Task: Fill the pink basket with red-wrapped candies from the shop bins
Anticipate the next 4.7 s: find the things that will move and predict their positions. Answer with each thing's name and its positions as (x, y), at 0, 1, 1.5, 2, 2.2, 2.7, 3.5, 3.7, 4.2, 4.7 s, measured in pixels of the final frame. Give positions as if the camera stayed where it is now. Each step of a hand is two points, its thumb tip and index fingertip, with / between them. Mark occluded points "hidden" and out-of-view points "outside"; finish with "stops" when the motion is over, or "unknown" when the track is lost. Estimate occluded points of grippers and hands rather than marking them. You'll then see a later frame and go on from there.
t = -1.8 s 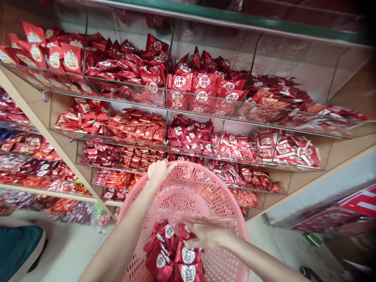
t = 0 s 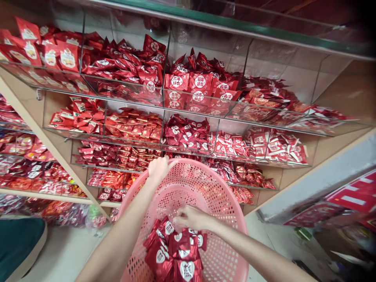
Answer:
red candy packet with round white label: (167, 228) (156, 229) (162, 228) (162, 228) (162, 228) (156, 226) (162, 227) (161, 229) (159, 228) (167, 215)
right hand: (176, 222)/(181, 227) (158, 233)/(159, 225) (182, 218)/(179, 217) (183, 222)/(180, 225) (165, 224)/(166, 225) (156, 229)/(160, 221) (165, 227)/(163, 224) (161, 227)/(160, 226) (178, 257)/(168, 231) (168, 225)/(166, 206)

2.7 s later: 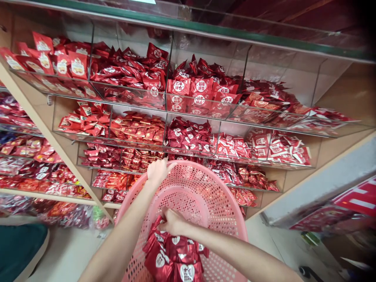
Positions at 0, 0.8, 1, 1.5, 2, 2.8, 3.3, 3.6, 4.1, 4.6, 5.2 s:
red candy packet with round white label: (159, 227) (165, 228) (164, 230) (162, 229) (170, 216) (167, 225) (164, 223) (167, 226) (167, 226) (167, 226) (161, 224)
right hand: (159, 230)/(163, 222) (168, 228)/(166, 225) (164, 228)/(163, 227) (181, 258)/(171, 232) (171, 226)/(169, 207) (165, 237)/(167, 231) (160, 231)/(160, 216) (199, 232)/(197, 227) (203, 241)/(197, 235) (182, 222)/(181, 213) (161, 242)/(158, 212)

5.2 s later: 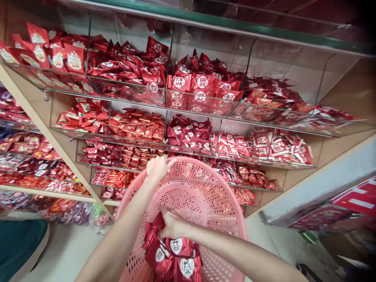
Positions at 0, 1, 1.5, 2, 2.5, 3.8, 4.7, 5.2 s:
pink perforated plastic basket: (182, 228) (181, 226) (181, 226) (180, 228) (181, 227) (182, 225) (179, 218) (177, 216)
red candy packet with round white label: (159, 222) (167, 215) (172, 231) (172, 231) hidden hidden hidden hidden
right hand: (160, 240)/(157, 210) (168, 229)/(161, 200) (190, 280)/(174, 236) (181, 268)/(169, 231) (156, 231)/(155, 226) (179, 231)/(176, 218) (194, 142)/(194, 142) (190, 133)/(193, 132)

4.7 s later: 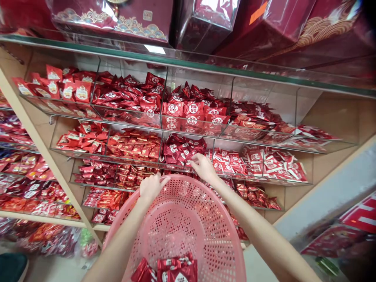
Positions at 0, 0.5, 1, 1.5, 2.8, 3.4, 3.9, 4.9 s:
pink perforated plastic basket: (175, 247) (173, 244) (171, 241) (173, 237) (180, 256) (179, 257) (178, 248) (178, 246)
small dark red heart-label candy: hidden hidden hidden (185, 158) (163, 228) (158, 238) (145, 237) (143, 246)
right hand: (190, 162)/(190, 161) (186, 152)/(189, 151) (189, 152)/(181, 149) (185, 159)/(183, 155) (167, 221)/(173, 221) (167, 252)/(172, 244) (145, 253)/(151, 249) (164, 180)/(166, 184)

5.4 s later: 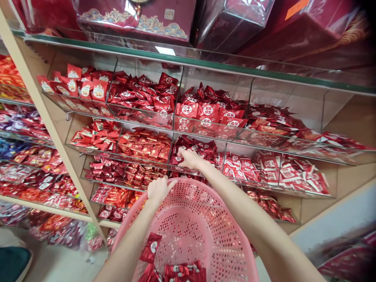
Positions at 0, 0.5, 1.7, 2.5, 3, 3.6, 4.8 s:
pink perforated plastic basket: (184, 248) (184, 251) (186, 268) (184, 264) (186, 263) (183, 266) (181, 245)

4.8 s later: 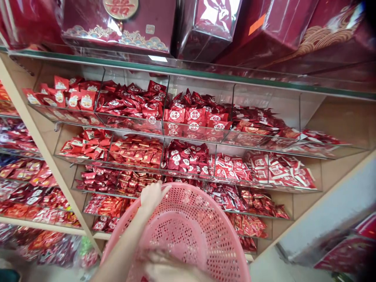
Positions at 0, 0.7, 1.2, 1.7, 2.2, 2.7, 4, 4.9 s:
pink perforated plastic basket: (176, 252) (177, 248) (177, 257) (179, 259) (179, 254) (177, 251) (175, 255) (172, 269)
small dark red heart-label candy: hidden (182, 159) (184, 163) outside hidden hidden hidden hidden
small dark red heart-label candy: hidden hidden hidden hidden hidden hidden (193, 162) (187, 196)

